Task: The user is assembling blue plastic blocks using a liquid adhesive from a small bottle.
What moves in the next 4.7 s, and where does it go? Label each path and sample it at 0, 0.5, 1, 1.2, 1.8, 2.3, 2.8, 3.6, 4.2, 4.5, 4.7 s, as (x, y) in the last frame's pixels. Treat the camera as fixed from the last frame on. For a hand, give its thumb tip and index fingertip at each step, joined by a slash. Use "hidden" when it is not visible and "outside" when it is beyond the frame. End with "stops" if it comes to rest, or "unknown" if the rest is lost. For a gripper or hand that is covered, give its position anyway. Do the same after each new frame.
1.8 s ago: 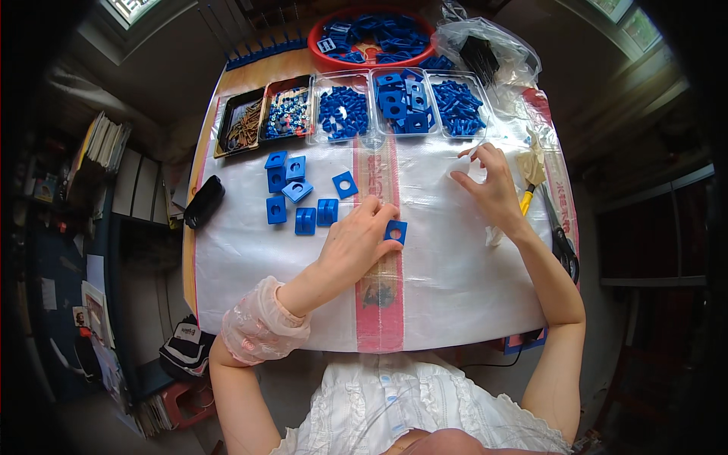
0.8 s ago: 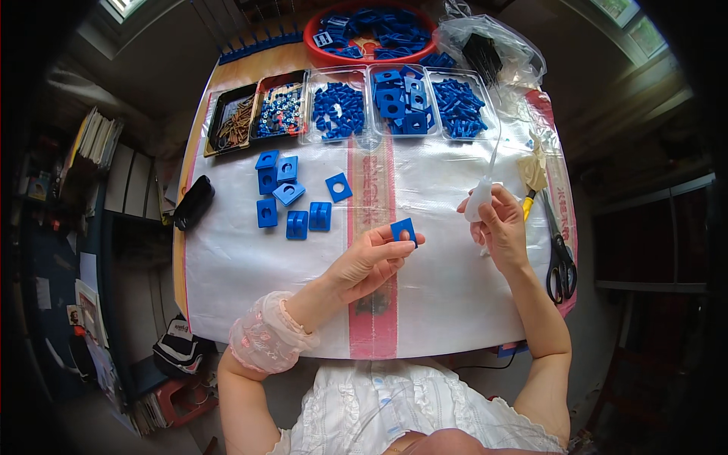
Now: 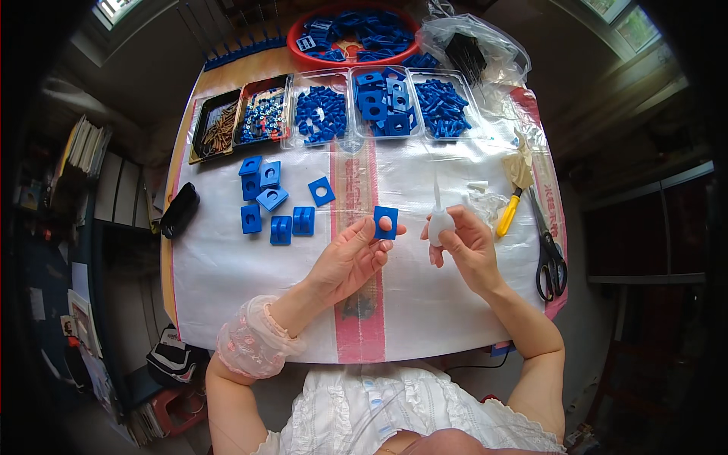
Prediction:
flat blue plastic plate with round hole: (386, 223) (385, 227) (385, 224) (391, 237) (407, 260) (402, 254) (402, 254) (400, 254) (395, 253) (399, 259) (401, 263)
small white glue bottle with long nozzle: (440, 226) (444, 217) (450, 220) (433, 229) (394, 240) (388, 235) (387, 235) (385, 235) (385, 229) (392, 232) (396, 239)
left hand: (369, 219)/(387, 223) (374, 227)/(389, 228) (376, 225)/(393, 220) (386, 240)/(403, 226) (407, 266)/(424, 264) (403, 259)/(417, 260) (402, 261)/(417, 261) (400, 260)/(415, 262) (398, 260)/(411, 259) (401, 266)/(412, 265) (401, 271)/(414, 270)
right hand: (442, 233)/(433, 221) (443, 223)/(436, 215) (447, 229)/(448, 219) (429, 239)/(432, 226) (397, 262)/(394, 243) (496, 172)/(497, 169) (496, 136)/(499, 132) (467, 91)/(465, 89) (399, 235)/(390, 224) (400, 246)/(391, 223) (401, 259)/(393, 232)

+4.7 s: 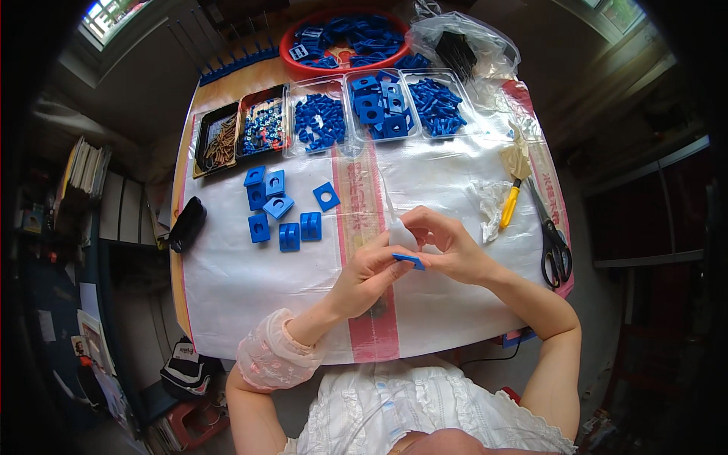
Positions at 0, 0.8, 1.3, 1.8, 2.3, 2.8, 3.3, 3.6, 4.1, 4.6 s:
flat blue plastic plate with round hole: (408, 260) (388, 224) (386, 232) (379, 222) (380, 218) (385, 221) stops
small white glue bottle with long nozzle: (402, 237) (448, 202) (457, 201) (474, 191) (480, 192) (482, 200) stops
left hand: (409, 267)/(421, 266) (386, 231)/(404, 217) (379, 226)/(382, 234) (369, 218)/(384, 217) (363, 216)/(394, 211) (368, 217)/(396, 212) (372, 218)/(393, 220) stops
right hand: (408, 256)/(398, 231) (450, 205)/(447, 194) (464, 198)/(456, 192) (482, 187)/(473, 181) (488, 187)/(482, 184) (487, 190)/(484, 199) stops

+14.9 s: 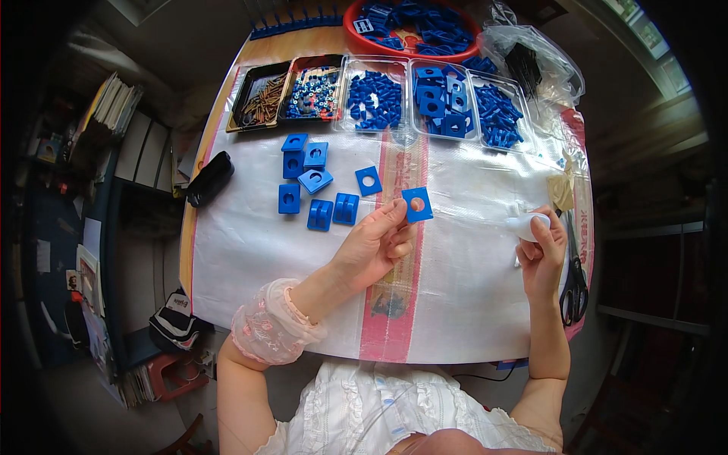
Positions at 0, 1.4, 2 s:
small white glue bottle with long nozzle: (530, 226) (515, 231) (525, 226)
left hand: (402, 202)/(418, 200) (405, 205)/(422, 207) (411, 210)/(425, 214)
right hand: (537, 215)/(536, 225) (522, 224)/(521, 230) (532, 218)/(530, 223)

